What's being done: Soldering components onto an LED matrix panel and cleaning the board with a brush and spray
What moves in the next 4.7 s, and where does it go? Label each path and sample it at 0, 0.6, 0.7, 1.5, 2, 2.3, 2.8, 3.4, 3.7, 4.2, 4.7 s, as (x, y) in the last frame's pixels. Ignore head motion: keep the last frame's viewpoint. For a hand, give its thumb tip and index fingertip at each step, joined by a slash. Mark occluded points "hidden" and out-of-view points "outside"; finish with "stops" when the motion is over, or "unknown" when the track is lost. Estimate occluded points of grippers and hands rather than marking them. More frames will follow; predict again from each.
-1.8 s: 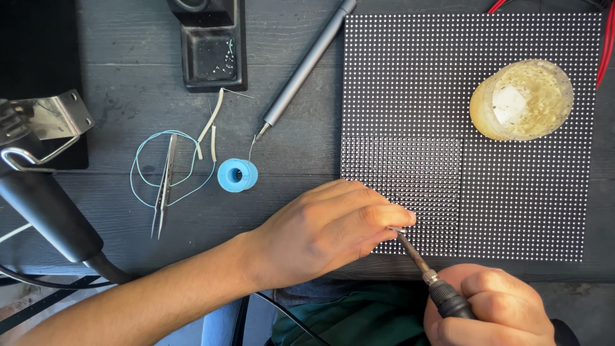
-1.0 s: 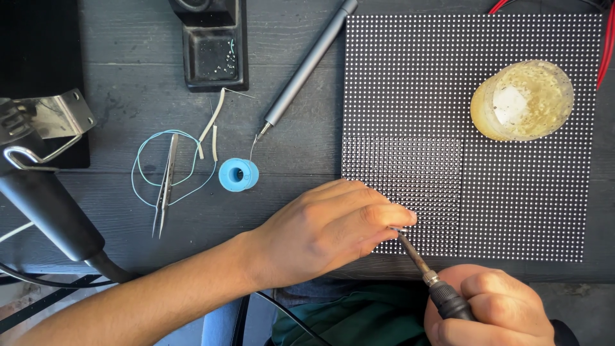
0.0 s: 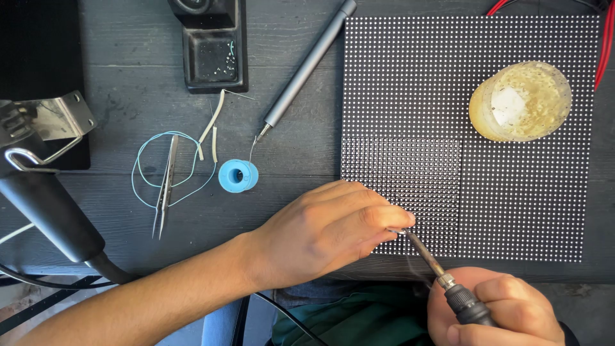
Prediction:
black-handled soldering iron: (461, 299) (462, 299) (462, 299) (464, 299) (494, 288) (523, 271) (518, 277) (512, 270) (514, 274) (519, 297) (212, 219)
silver curved tweezers: (397, 231) (387, 217) (388, 219) (390, 223) (350, 200) (301, 179) (299, 165) stops
left hand: (392, 237)/(406, 223) (390, 228)/(400, 211) (391, 231)/(401, 215) (393, 236)/(405, 221) (355, 208)/(379, 198) (314, 195)/(338, 187) (457, 314)/(449, 267) outside/(470, 280) outside/(469, 281) outside (241, 297)/(254, 239)
right hand: (441, 296)/(451, 331) (446, 302)/(453, 333) (448, 305)/(453, 333) (449, 294)/(458, 329) outside outside/(539, 327) (574, 329)/(542, 322) (567, 325)/(541, 319) (568, 324)/(543, 320) outside outside

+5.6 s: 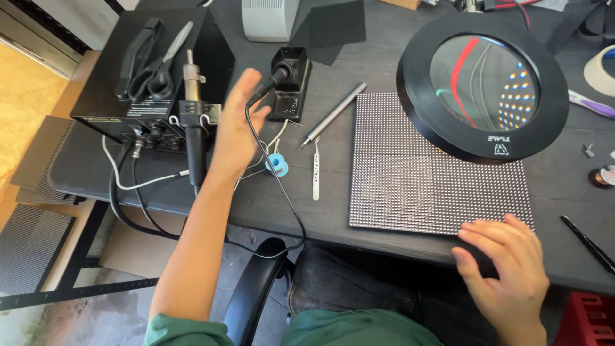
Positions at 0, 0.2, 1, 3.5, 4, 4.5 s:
LED matrix panel: (434, 158) (439, 159) (450, 165) stops
left hand: (263, 114)/(258, 77) (247, 140)/(232, 96) (282, 189)/(287, 177) (244, 174)/(243, 171) (265, 176)/(267, 170) unknown
right hand: (457, 247)/(461, 237) (467, 240)/(473, 232) outside unknown

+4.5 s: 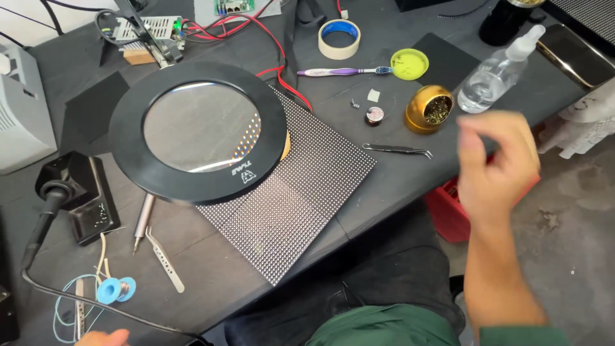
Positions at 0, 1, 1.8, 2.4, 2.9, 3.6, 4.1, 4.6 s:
purple and white toothbrush: (343, 71) (391, 77) (246, 262) (212, 229) (237, 229) (246, 237) (253, 243) (239, 233)
clear spray bottle: (494, 77) (494, 77) (494, 77) (431, 235) (338, 280) (348, 266) stops
right hand: (476, 120)/(471, 119) (411, 94)/(409, 97) (463, 121)/(505, 84) (375, 280)/(357, 247) (293, 304)/(269, 265) (305, 287)/(280, 243) (308, 282)/(285, 236) (307, 282)/(284, 237)

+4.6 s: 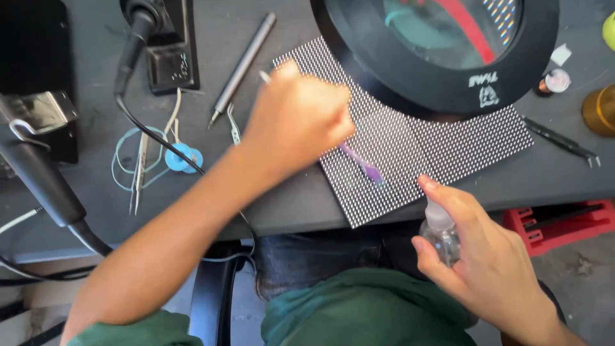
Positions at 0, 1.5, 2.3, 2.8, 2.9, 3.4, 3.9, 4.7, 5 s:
purple and white toothbrush: (347, 150) (303, 138) (307, 143) (308, 139) (310, 140) (326, 155) (311, 136) (309, 143) (302, 138)
clear spray bottle: (440, 234) (374, 235) (411, 235) (415, 233) stops
left hand: (347, 119)/(333, 126) (292, 89)/(273, 112) (296, 105)/(286, 116) (297, 99)/(286, 112) (298, 99)/(291, 113) (313, 109)/(304, 120) (298, 95)/(289, 108) (299, 102)/(293, 114) (290, 99)/(281, 114)
right hand: (423, 241)/(429, 182) (362, 240)/(351, 188) (397, 246)/(394, 188) (401, 245)/(399, 184) stops

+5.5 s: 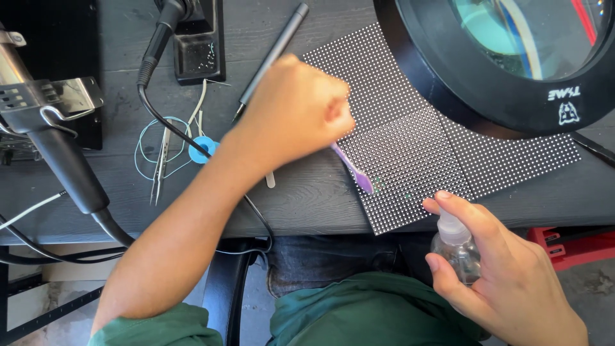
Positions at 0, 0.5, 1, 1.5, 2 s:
purple and white toothbrush: (339, 153) (349, 142) (351, 130) (346, 154) (337, 131)
clear spray bottle: (455, 250) (456, 251) (462, 255) (467, 253) (468, 255)
left hand: (331, 105)/(322, 117) (345, 99)/(334, 116) (343, 83)/(330, 98) (340, 103)/(329, 117) (333, 92)/(322, 102)
right hand: (437, 261)/(440, 196) (437, 261)/(442, 199) (441, 263)/(449, 198) stops

